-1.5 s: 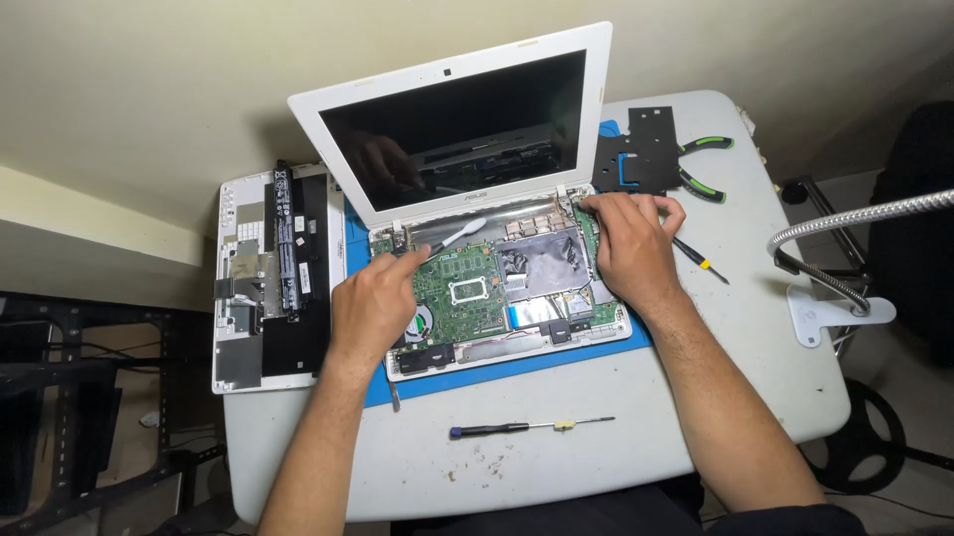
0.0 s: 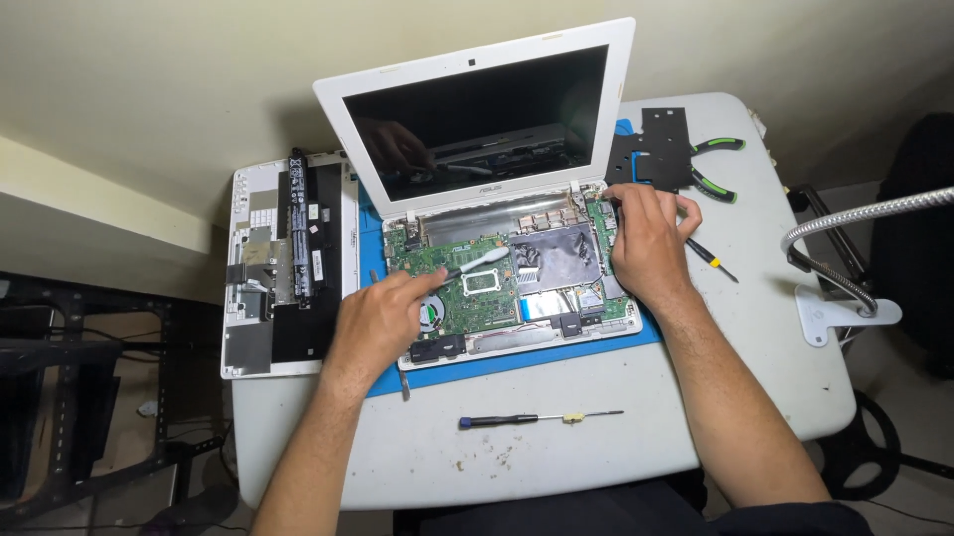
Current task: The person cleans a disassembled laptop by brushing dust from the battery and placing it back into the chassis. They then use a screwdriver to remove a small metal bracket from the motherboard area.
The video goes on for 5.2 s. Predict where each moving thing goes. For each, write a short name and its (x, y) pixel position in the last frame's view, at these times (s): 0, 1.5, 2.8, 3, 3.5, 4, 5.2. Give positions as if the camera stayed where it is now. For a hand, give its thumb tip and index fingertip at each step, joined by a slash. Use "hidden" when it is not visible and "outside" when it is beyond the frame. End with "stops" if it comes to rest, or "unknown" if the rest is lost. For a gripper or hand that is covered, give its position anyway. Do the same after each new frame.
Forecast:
white and black toothbrush: (464, 270) (473, 346) (425, 350) (485, 369) (497, 392) stops
black metal heat shield plate: (653, 152) (543, 252) (507, 313) (502, 313) (488, 304) (452, 309) (455, 277)
left hand: (417, 297)/(441, 289) (430, 380)/(433, 356) (390, 398)/(402, 369) (431, 410)/(456, 378) (449, 413)/(474, 390) (432, 316)/(405, 291) (440, 287)/(412, 267)
right hand: (629, 215)/(608, 197) (612, 258)/(612, 242) (565, 324)/(556, 298) (563, 322)/(556, 293) (569, 313)/(566, 299) (517, 309)/(494, 317) (517, 279)/(513, 256)

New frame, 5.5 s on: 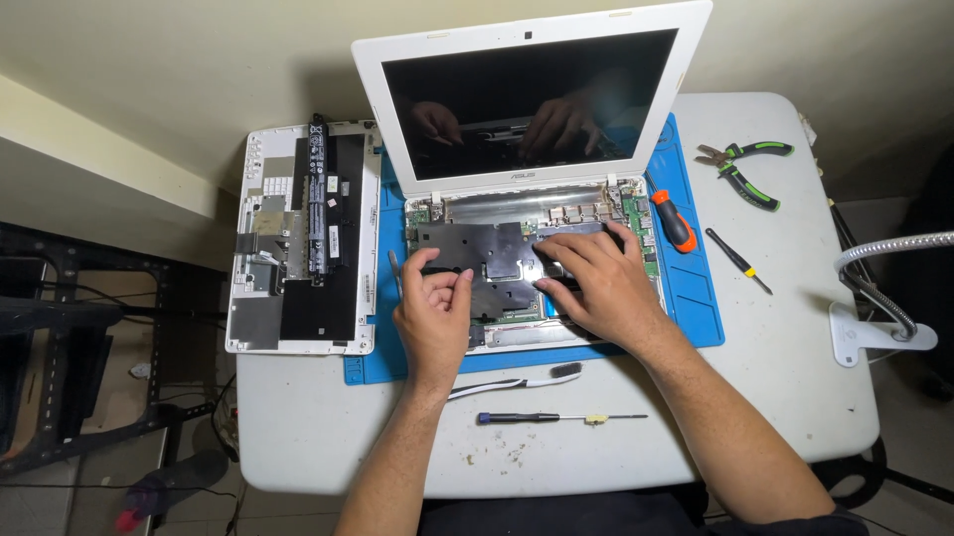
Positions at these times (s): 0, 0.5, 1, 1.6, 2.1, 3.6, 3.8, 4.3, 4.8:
black metal heat shield plate: (481, 270) (483, 271) (479, 271) (479, 274) (477, 274) (458, 271) (460, 275) (480, 273) (479, 269)
left hand: (464, 276)/(435, 250) (466, 282)/(448, 264) (434, 277)/(440, 258) (447, 281)/(441, 253) (413, 265)/(427, 247) (414, 270)/(424, 250) (419, 269)/(424, 253) (472, 308)/(473, 273) (480, 314)/(489, 297)
right hand: (539, 281)/(541, 247) (537, 279)/(537, 248) (513, 301)/(500, 263) (512, 300)/(501, 266) (511, 300)/(501, 268) (457, 288)/(444, 244) (465, 281)/(451, 234) (525, 297)/(518, 247) (519, 300)/(506, 271)

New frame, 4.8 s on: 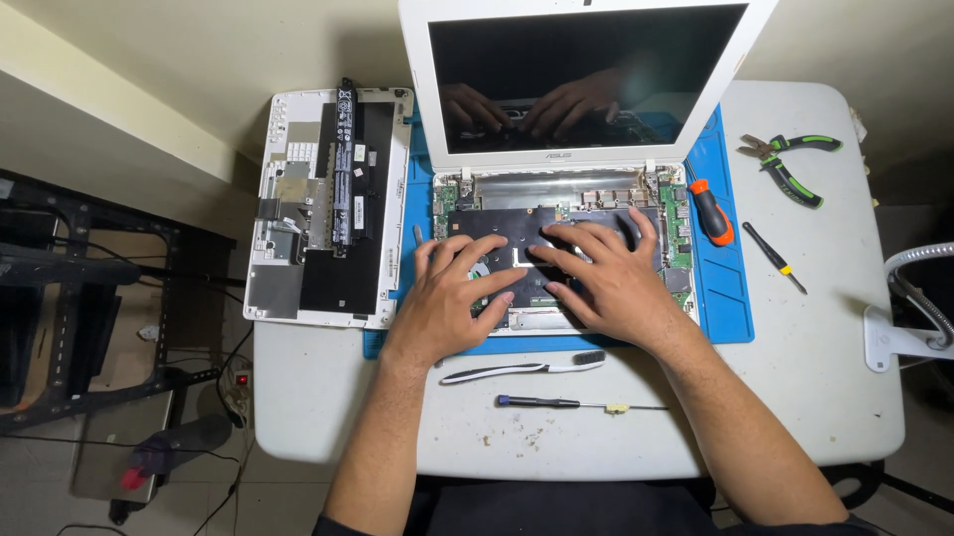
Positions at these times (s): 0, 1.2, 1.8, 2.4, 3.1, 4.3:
white and black toothbrush: (523, 368) (523, 368) (523, 368) (523, 368) (523, 368) (552, 401)
long black laptop battery: (346, 167) (342, 171) (352, 197) (633, 251) (615, 260) (644, 245)
blue-capped screwdriver with yellow band on shaft: (571, 404) (571, 404) (571, 404) (575, 407) (521, 354) (519, 360)
left hand: (510, 296)/(519, 279) (379, 208)/(333, 184) (347, 233)/(338, 213) (560, 423)/(551, 390) (516, 371)/(520, 354) (516, 401)/(541, 387)
right hand: (550, 284)/(537, 253) (551, 281)/(537, 252) (563, 288)/(559, 249) (645, 250)/(619, 248) (636, 248)/(600, 253) (669, 233)/(629, 235)

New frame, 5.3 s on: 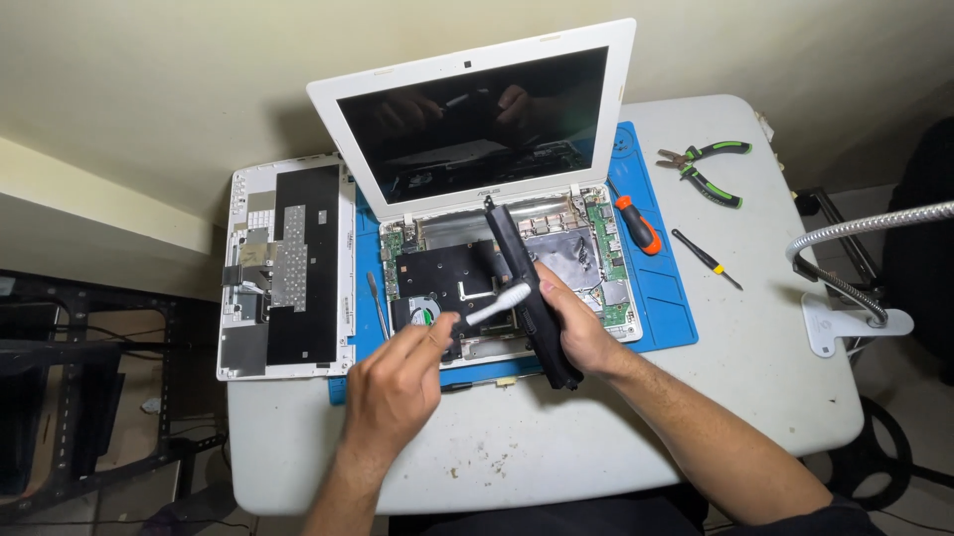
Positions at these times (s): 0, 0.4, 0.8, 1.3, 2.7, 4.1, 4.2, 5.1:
white and black toothbrush: (471, 319) (477, 323) (476, 339) (460, 317) (488, 340) (493, 351) (478, 341) (483, 347)
long black laptop battery: (528, 295) (532, 289) (528, 286) (515, 313) (534, 289) (552, 264) (554, 267) (570, 259)
left hand: (439, 347)/(461, 322) (436, 345)/(460, 320) (430, 359)/(462, 334) (422, 336)/(439, 338) (447, 351)/(475, 338) (447, 382)/(486, 349) (433, 373)/(469, 342) (430, 386)/(474, 346)
right hand: (548, 275)/(505, 261) (547, 276)/(508, 263) (543, 278)/(520, 288) (529, 297)/(505, 305) (548, 274)/(512, 275) (554, 271)/(543, 241) (556, 272)/(550, 238) (572, 266)/(568, 234)

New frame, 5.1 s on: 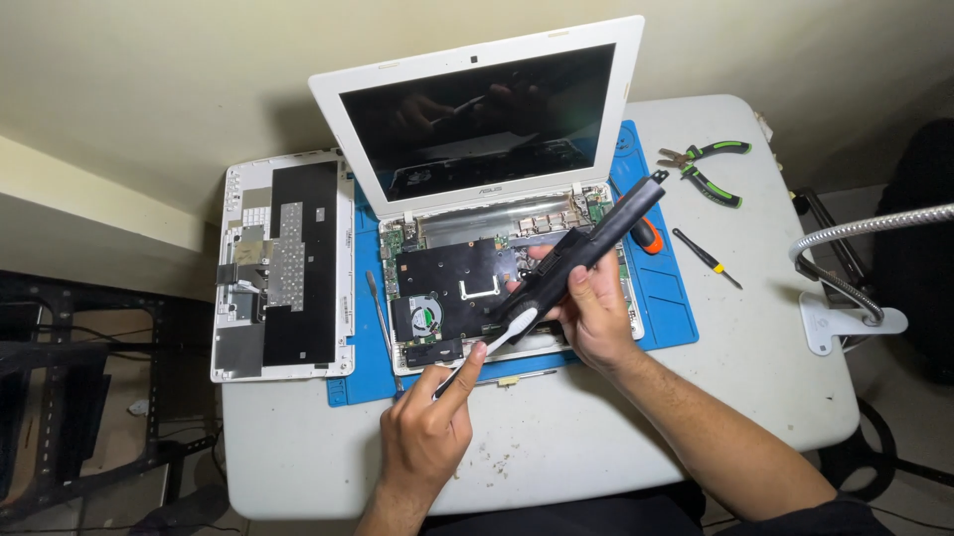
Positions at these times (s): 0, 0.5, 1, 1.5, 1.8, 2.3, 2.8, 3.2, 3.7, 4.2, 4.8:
white and black toothbrush: (487, 350) (489, 370) (426, 307) (415, 305) (442, 296) (441, 305) (484, 346) (478, 341) (454, 315) (525, 374) (422, 295)
long black laptop battery: (574, 261) (551, 276) (510, 333) (527, 301) (512, 316) (512, 324) (516, 314) (514, 314) (511, 316) (528, 304) (527, 300)
left hand: (433, 389)/(479, 348) (444, 396)/(483, 365) (379, 339)/(421, 313) (363, 336)/(401, 310) (388, 325)/(430, 295) (399, 333)/(431, 304) (439, 369)/(478, 346) (422, 370)/(470, 339) (400, 346)/(443, 316) (463, 399)/(521, 369) (415, 331)/(410, 294)
right hand: (577, 267)/(572, 235) (544, 286)/(536, 260) (512, 348)/(482, 328) (530, 316)/(494, 282) (523, 315)/(480, 284) (521, 307)/(494, 287) (531, 288)/(500, 271) (526, 299)/(500, 277) (527, 302)/(501, 283) (539, 286)/(514, 267) (539, 286)/(520, 262)

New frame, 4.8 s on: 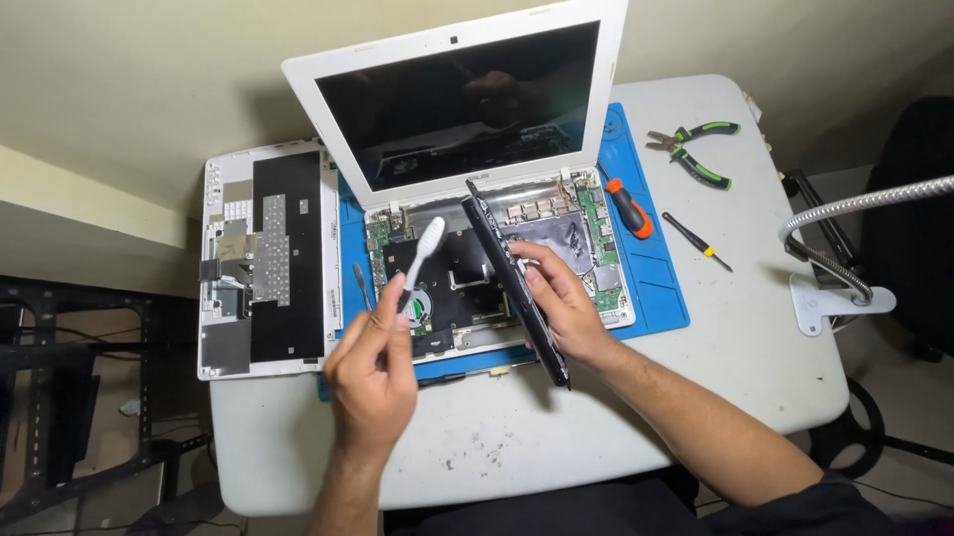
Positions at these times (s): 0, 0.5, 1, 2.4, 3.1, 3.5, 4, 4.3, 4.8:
white and black toothbrush: (408, 284) (474, 294) (470, 290) (455, 336) (490, 380) (504, 380) (449, 386) (482, 402) (467, 369)
long black laptop battery: (516, 287) (509, 288) (510, 293) (542, 262) (543, 260) (536, 262) (558, 266) (559, 265) (566, 259)
left hand: (402, 322)/(396, 284) (516, 324)/(503, 315) (512, 323)/(512, 321) (434, 353)/(438, 340) (462, 388)/(481, 375) (473, 389)/(496, 373) (421, 395)/(439, 379) (448, 406)/(474, 396) (429, 382)/(459, 366)
right hand: (528, 273)/(508, 249) (528, 281)/(517, 267) (526, 279)/(511, 268) (558, 246)/(540, 232) (537, 267)/(536, 218) (530, 275)/(537, 224) (555, 261)/(530, 218) (540, 260)/(540, 227) (551, 248)/(554, 218)

